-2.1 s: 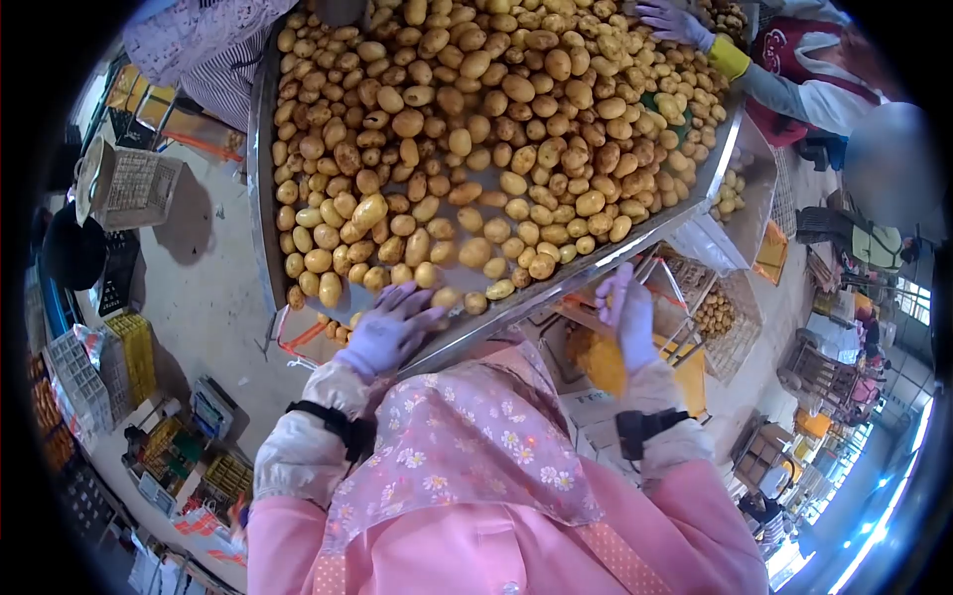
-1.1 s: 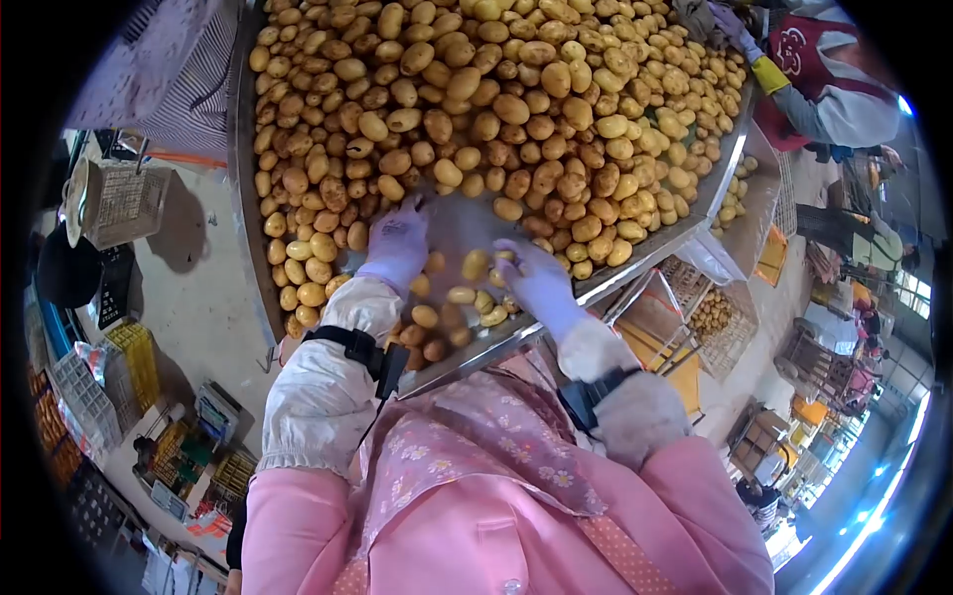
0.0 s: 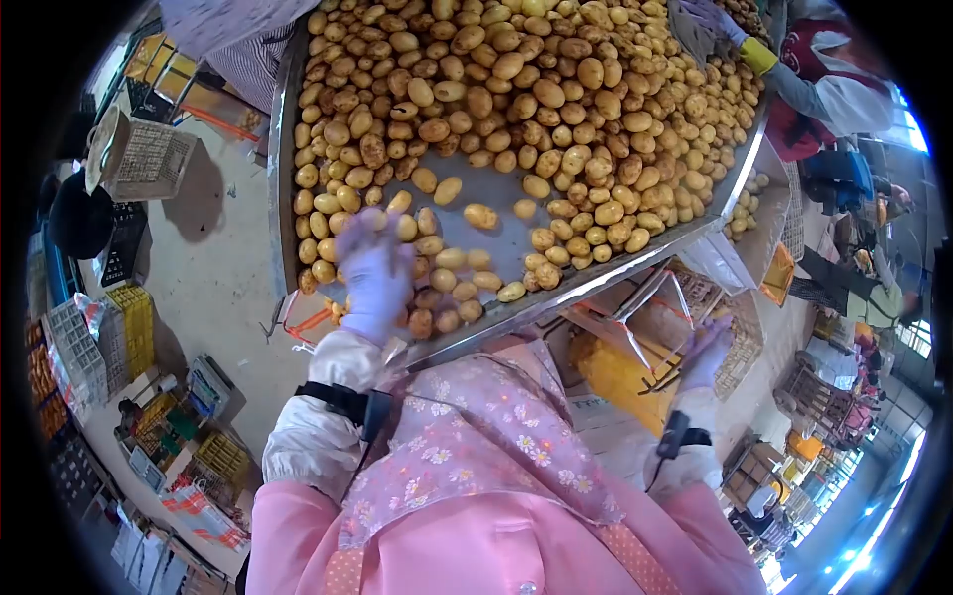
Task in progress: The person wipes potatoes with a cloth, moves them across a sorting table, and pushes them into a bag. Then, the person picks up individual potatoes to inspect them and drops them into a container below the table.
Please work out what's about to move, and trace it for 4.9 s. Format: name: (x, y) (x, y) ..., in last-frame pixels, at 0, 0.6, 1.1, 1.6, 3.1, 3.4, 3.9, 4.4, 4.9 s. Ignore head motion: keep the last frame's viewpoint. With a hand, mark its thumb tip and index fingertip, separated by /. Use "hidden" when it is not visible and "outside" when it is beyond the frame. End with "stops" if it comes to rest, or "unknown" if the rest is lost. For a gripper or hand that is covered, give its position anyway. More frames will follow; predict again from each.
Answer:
pile of yellow potatoes: (499, 141) (477, 101) (485, 114) (516, 133) (504, 117) (516, 131) (511, 135) (513, 131) (488, 142)
blemished brown potato: hidden hidden (376, 162) (549, 288) hidden hidden hidden hidden hidden
left hand: (414, 250)/(400, 213) (377, 271)/(381, 245) (393, 198)/(391, 185) (546, 307)/(552, 269) (496, 169)/(510, 151) (459, 184)/(466, 175) (469, 286)/(472, 247) (458, 271)/(457, 244) (360, 295)/(375, 277)
right hand: (724, 314)/(717, 311) (489, 190)/(491, 172) (505, 250)/(495, 215) (569, 278)/(546, 262) (465, 255)/(459, 244) (506, 280)/(500, 257) (616, 297)/(629, 279) (488, 247)/(481, 217) (459, 229)/(455, 224)

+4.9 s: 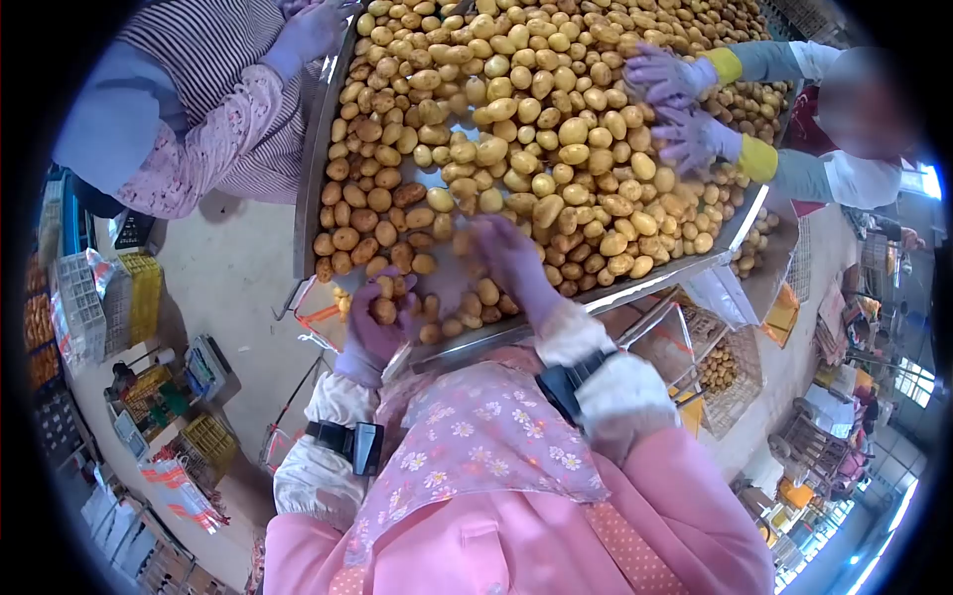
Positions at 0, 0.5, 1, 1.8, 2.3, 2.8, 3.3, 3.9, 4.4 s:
pile of yellow potatoes: (514, 156) (560, 175) (560, 175) (518, 157) (526, 127) (526, 150) (534, 154) (544, 158) (553, 149)
handful of potatoes: (387, 302) (552, 321) hidden hidden hidden hidden hidden hidden hidden
blemished brown potato: hidden hidden hidden hidden hidden (371, 273) (406, 282) (410, 268) (587, 332)
left hand: (375, 285)/(392, 271) (553, 292)/(574, 288) (625, 403)/(642, 376) (426, 325)/(437, 297) (408, 246)/(419, 226) (379, 279)/(375, 257) (377, 257)/(412, 267) (414, 262)/(413, 240) (545, 302)/(556, 271)
right hand: (478, 234)/(474, 230) (556, 363)/(543, 368) (636, 383)/(612, 367) (477, 288)/(473, 252) (468, 270)/(459, 230) (456, 281)/(443, 254) (501, 297)/(497, 263) (464, 247)/(459, 239) (601, 307)/(596, 293)

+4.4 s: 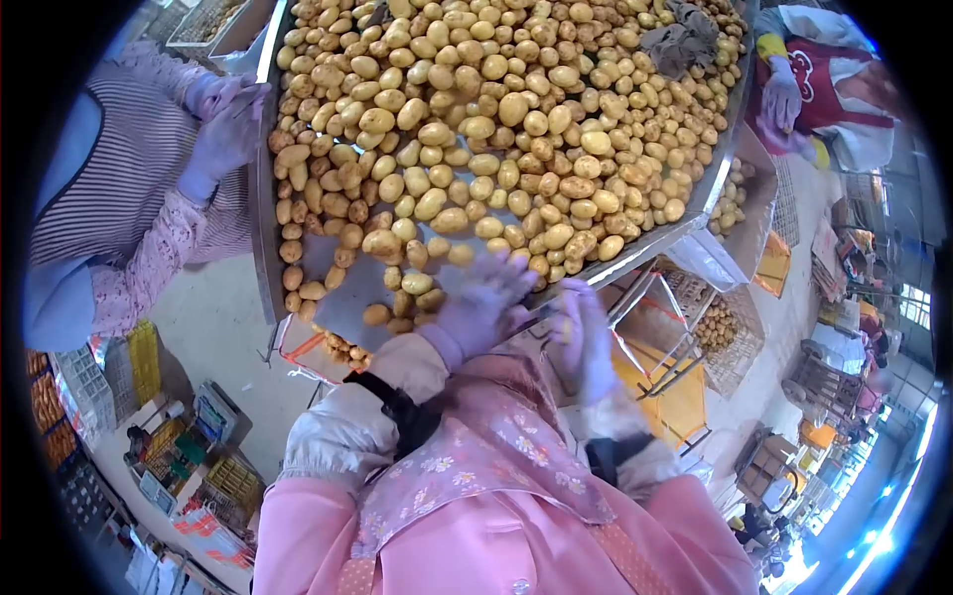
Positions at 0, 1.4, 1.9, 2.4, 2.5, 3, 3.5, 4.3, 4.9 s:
pile of yellow potatoes: (484, 149) (463, 139) (493, 160) (499, 157) (496, 154) (476, 123) (506, 144) (495, 131) (507, 150)
left hand: (510, 306)/(515, 273) (322, 234)/(320, 215) (470, 338)/(482, 302) (406, 329)/(396, 294) (410, 322)/(397, 299) (360, 290)/(367, 284) (401, 270)/(389, 236) (359, 292)/(362, 262) (343, 302)/(344, 277)
right hand: (570, 300)/(564, 285) (494, 296)/(482, 264) (577, 287)/(575, 275) (457, 252)/(471, 212) (457, 286)/(436, 248) (442, 260)/(432, 219) (713, 310)/(730, 298) (417, 261)/(426, 225) (678, 294)/(700, 281)

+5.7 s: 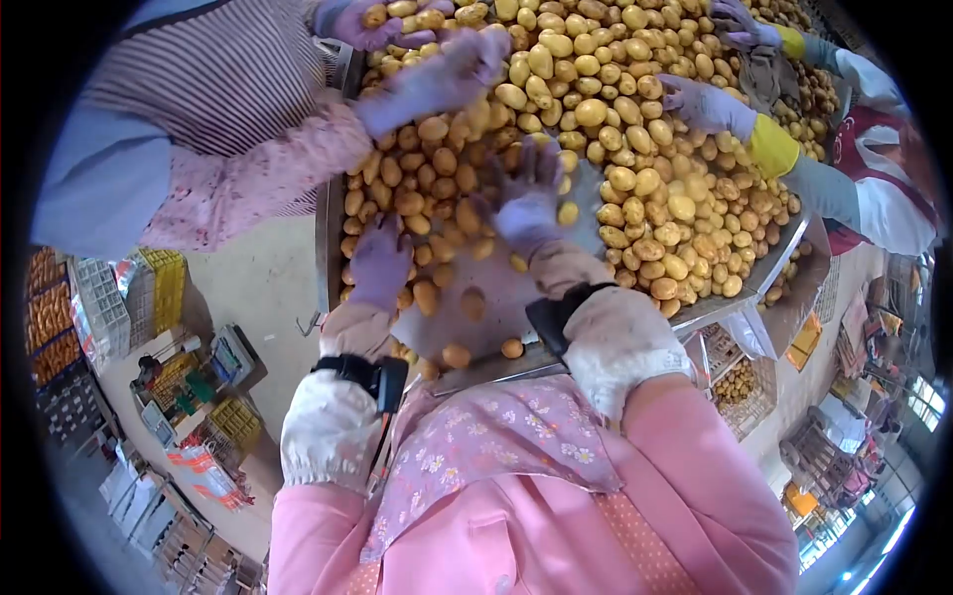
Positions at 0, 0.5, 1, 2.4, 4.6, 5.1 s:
pile of yellow potatoes: (566, 164) (569, 173) (572, 191) (596, 168) (610, 207) (585, 189)
left hand: (401, 244)/(397, 217) (436, 302)/(435, 288) (524, 345)/(534, 328) (518, 307)/(521, 305) (533, 325)/(537, 309) (434, 364)/(450, 342)
right hand: (486, 206)/(496, 161) (570, 328)/(574, 301) (648, 373)/(653, 361) (593, 326)/(600, 306) (725, 359)/(743, 347) (548, 321)/(536, 293)

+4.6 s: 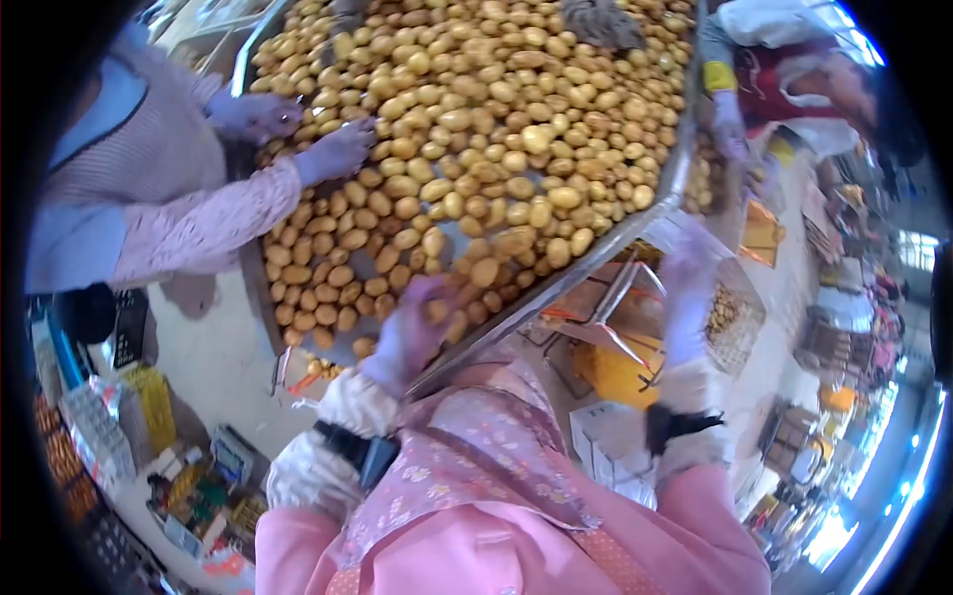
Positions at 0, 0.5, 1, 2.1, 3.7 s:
pile of yellow potatoes: (469, 164) (452, 163) (441, 147) (446, 157) (451, 152)
left hand: (438, 295)/(444, 284) (375, 372)/(382, 347) (368, 263)/(346, 232) (364, 263)/(361, 242) (344, 269)/(331, 254)
right hand: (653, 256)/(669, 236) (463, 294)/(439, 270) (414, 287)/(394, 256) (398, 257)/(394, 247) (688, 255)/(696, 241)

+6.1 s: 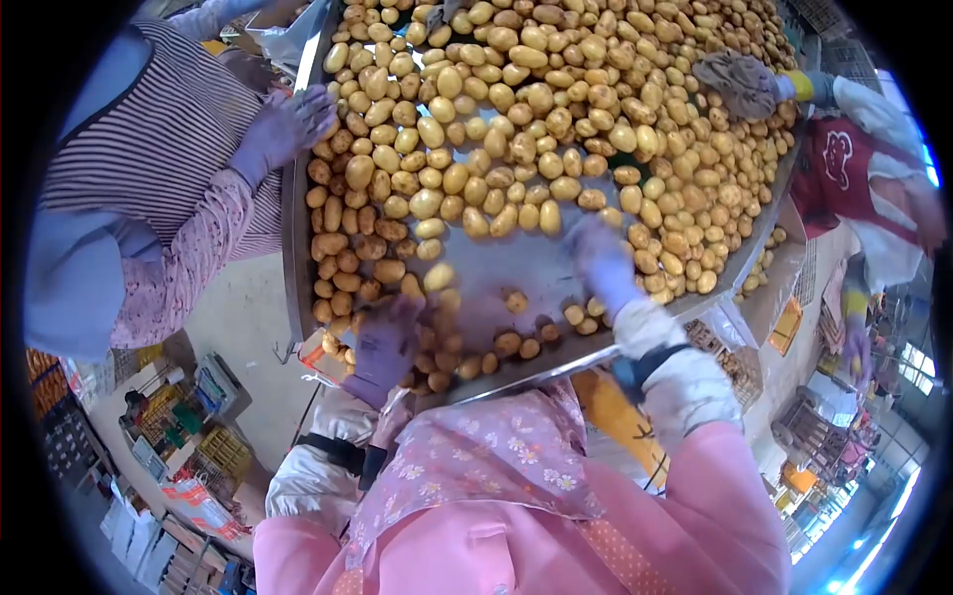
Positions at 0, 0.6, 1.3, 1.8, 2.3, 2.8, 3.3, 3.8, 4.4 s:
pile of yellow potatoes: (529, 164) (559, 191) (527, 225) (537, 189) (550, 186) (554, 179) (551, 174) (498, 135) (462, 170)
left hand: (420, 333)/(429, 303) (427, 326)/(416, 296) (501, 411)/(510, 387) (391, 380)/(393, 359) (412, 345)/(407, 312) (399, 383)/(401, 358) (359, 452)/(355, 443) (398, 468)/(398, 463) (368, 509)/(368, 498)
right hand: (577, 241)/(575, 228) (531, 330)/(534, 289) (676, 321)/(685, 298) (562, 266)/(583, 230) (574, 328)/(580, 298) (485, 301)/(472, 284) (679, 360)/(701, 344) (440, 361)/(445, 308) (405, 414)/(392, 393)

